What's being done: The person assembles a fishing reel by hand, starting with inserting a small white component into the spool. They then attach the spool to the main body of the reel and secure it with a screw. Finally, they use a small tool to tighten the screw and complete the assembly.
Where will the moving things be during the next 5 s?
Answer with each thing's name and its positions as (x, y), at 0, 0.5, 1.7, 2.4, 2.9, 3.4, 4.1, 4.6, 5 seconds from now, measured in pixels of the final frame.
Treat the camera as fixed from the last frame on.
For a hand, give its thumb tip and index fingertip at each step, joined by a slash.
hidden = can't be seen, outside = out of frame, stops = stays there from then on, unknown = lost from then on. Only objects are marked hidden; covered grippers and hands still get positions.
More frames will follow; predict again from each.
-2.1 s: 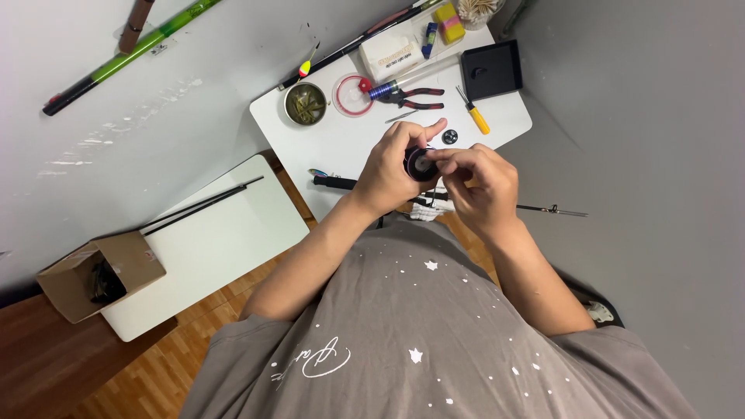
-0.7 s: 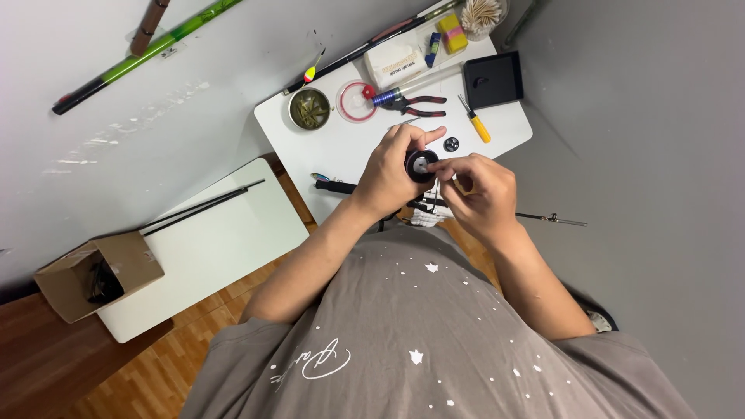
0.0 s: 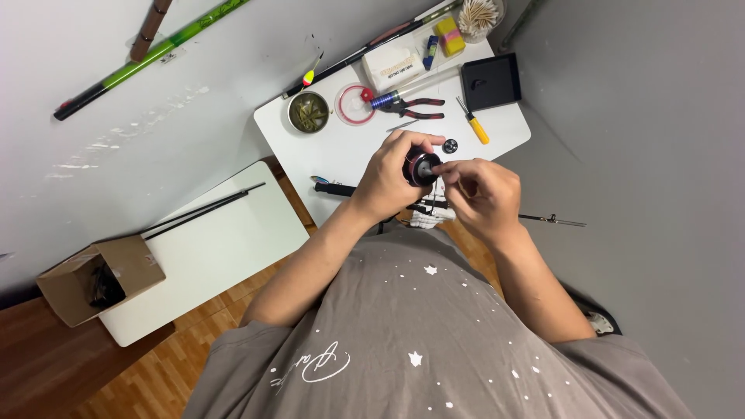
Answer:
purple and black fishing reel spool: (421, 169) (423, 170) (405, 168) (413, 170) (414, 172) (416, 172) (409, 166) stops
left hand: (436, 180)/(428, 151) (434, 178)/(432, 152) (420, 183)/(419, 149) (432, 194)/(430, 150) (435, 195)/(433, 144) (435, 196)/(438, 147) (430, 188)/(424, 141) stops
right hand: (449, 176)/(455, 177) (453, 170)/(459, 172) (437, 167)/(444, 169) (448, 171)/(452, 171) (449, 167)/(452, 167) (448, 167)/(454, 169) (441, 171)/(445, 176) (434, 171)/(438, 171) (434, 171)/(439, 173)

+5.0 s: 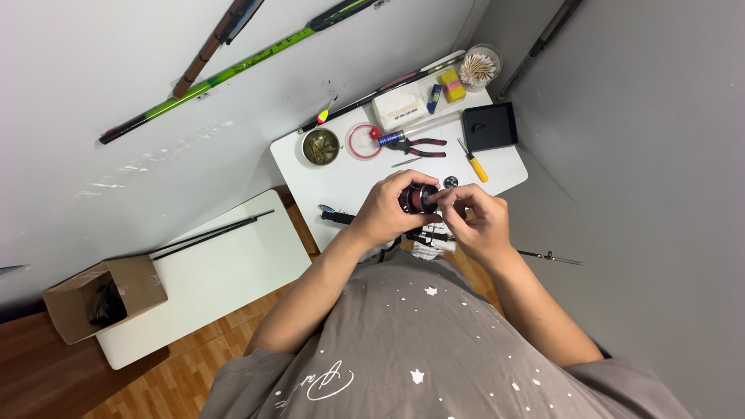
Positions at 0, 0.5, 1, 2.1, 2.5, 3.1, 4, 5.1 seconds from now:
purple and black fishing reel spool: (419, 198) (419, 196) (419, 196) (421, 199) (421, 199) (419, 195) (422, 199) (393, 193)
cotton swab: (434, 199) (433, 196) (435, 196) (436, 198) (436, 199) (436, 198) (441, 195) (410, 183)
left hand: (440, 220)/(433, 183) (439, 216)/(432, 181) (438, 217)/(432, 182) (440, 218)/(434, 182) (440, 218)/(435, 182) (438, 215)/(432, 180) (441, 219)/(435, 183) (416, 205)/(399, 175)
right hand: (444, 201)/(448, 203) (448, 201)/(451, 201) (449, 199)/(452, 201) (452, 199)/(455, 202) (451, 199)/(454, 203) (453, 200)/(455, 206) (456, 198)/(458, 205) (427, 187)/(430, 191)

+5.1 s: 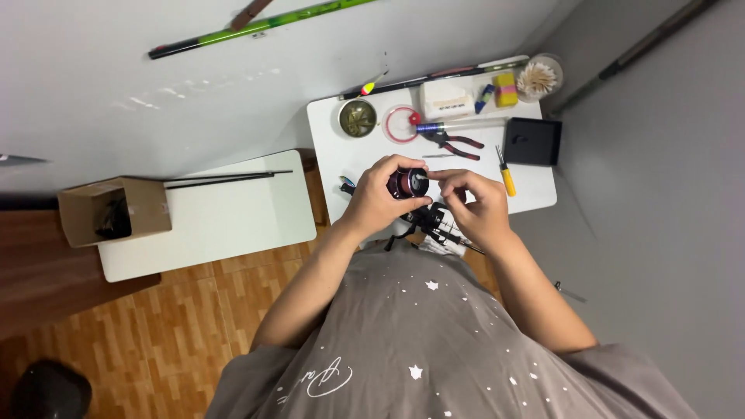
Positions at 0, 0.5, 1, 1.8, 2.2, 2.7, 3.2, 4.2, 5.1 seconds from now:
purple and black fishing reel spool: (409, 183) (415, 182) (428, 186) (431, 186) (431, 187) (432, 181) (429, 173) (434, 183) (430, 174)
cotton swab: (428, 177) (436, 185) (450, 184) (463, 180) (461, 183) (464, 176) (461, 187) (465, 172) (456, 189)
left hand: (429, 201)/(419, 166) (435, 201)/(429, 163) (445, 210)/(447, 172) (451, 215)/(448, 166) (451, 213)/(448, 175) (450, 210)/(451, 170) (447, 195)/(444, 158) (451, 213)/(451, 173) (445, 200)/(447, 160)
right hand: (444, 185)/(447, 190) (450, 188)/(455, 194) (461, 189)/(464, 196) (477, 189)/(479, 195) (479, 190)/(481, 200) (482, 184)/(484, 193) (477, 193)/(482, 201) (483, 177)/(487, 188) (471, 191)/(479, 197)

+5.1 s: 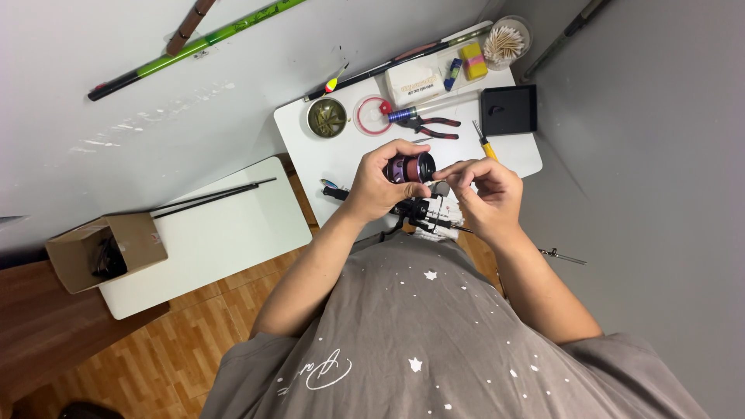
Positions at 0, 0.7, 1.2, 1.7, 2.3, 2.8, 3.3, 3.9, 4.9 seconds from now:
purple and black fishing reel spool: (411, 169) (414, 170) (411, 166) (420, 173) (416, 170) (414, 170) (418, 172) (421, 175) (425, 179)
cotton swab: (440, 179) (445, 165) (443, 171) (439, 165) (441, 163) (442, 177) stops
left hand: (429, 193)/(427, 152) (427, 193)/(428, 157) (427, 191)/(424, 151) (422, 186)/(431, 162) (411, 172)/(430, 159) (417, 178)/(428, 159) (419, 185)/(431, 163) (423, 187)/(432, 168) (430, 192)/(440, 166)
right hand: (455, 179)/(463, 184) (464, 167)/(466, 176) (458, 174)/(465, 183) (456, 171)/(459, 181) (459, 171)/(463, 180) (460, 176)/(466, 187) (461, 175)/(468, 186) (458, 180)/(466, 189) (460, 181)/(469, 189)

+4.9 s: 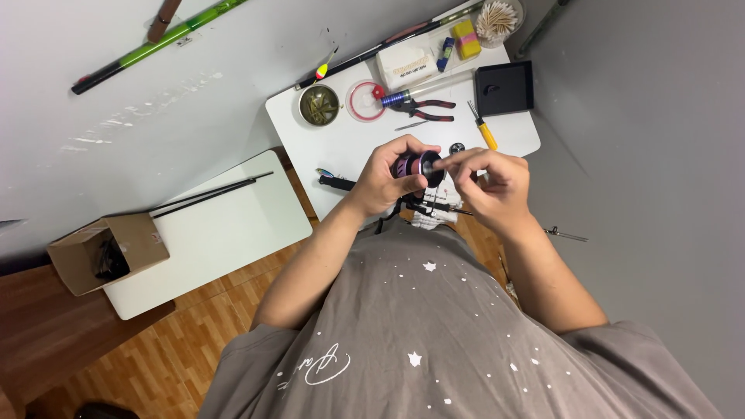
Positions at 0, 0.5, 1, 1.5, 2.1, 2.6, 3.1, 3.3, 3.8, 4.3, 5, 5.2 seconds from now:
left hand: (424, 182)/(433, 155) (424, 183)/(431, 156) (430, 191)/(429, 145) (442, 182)/(423, 150) (440, 191)/(436, 148) (438, 190)/(434, 146) (439, 189)/(430, 150) (439, 189)/(430, 149) (439, 184)/(425, 148) (442, 191)/(431, 151) stops
right hand: (455, 170)/(464, 177) (459, 167)/(466, 178) (454, 174)/(462, 182) (451, 165)/(455, 172) (460, 155)/(464, 163) (461, 162)/(467, 167) (459, 163)/(465, 168) (454, 168)/(461, 173) (453, 164)/(456, 171) (457, 162)/(462, 169) stops

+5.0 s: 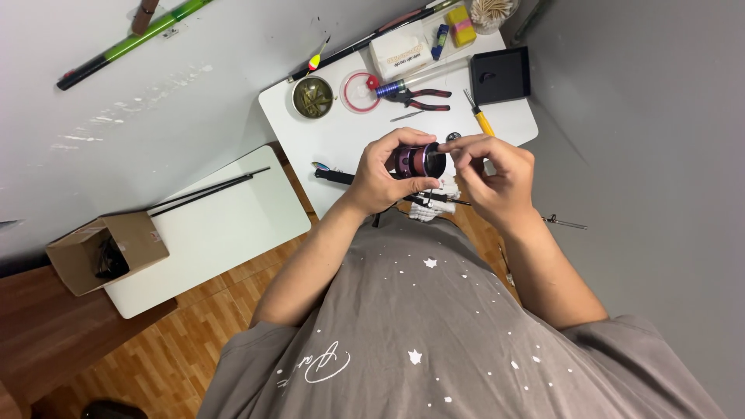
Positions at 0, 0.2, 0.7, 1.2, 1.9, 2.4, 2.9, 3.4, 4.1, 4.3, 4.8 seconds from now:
cotton swab: (440, 151) (438, 154) (435, 155) (432, 157) (455, 134) (439, 148) (436, 153) (445, 160) (439, 165) (438, 165) (438, 159)
right hand: (457, 153)/(463, 160) (457, 157)/(462, 162) (452, 158)/(456, 161) (448, 152)/(454, 160) (469, 146)/(449, 122) (445, 158)/(443, 143) (441, 157)/(445, 152) (442, 157)/(450, 155) (435, 163)/(439, 164) (436, 162)/(436, 165) (437, 156)/(433, 156)

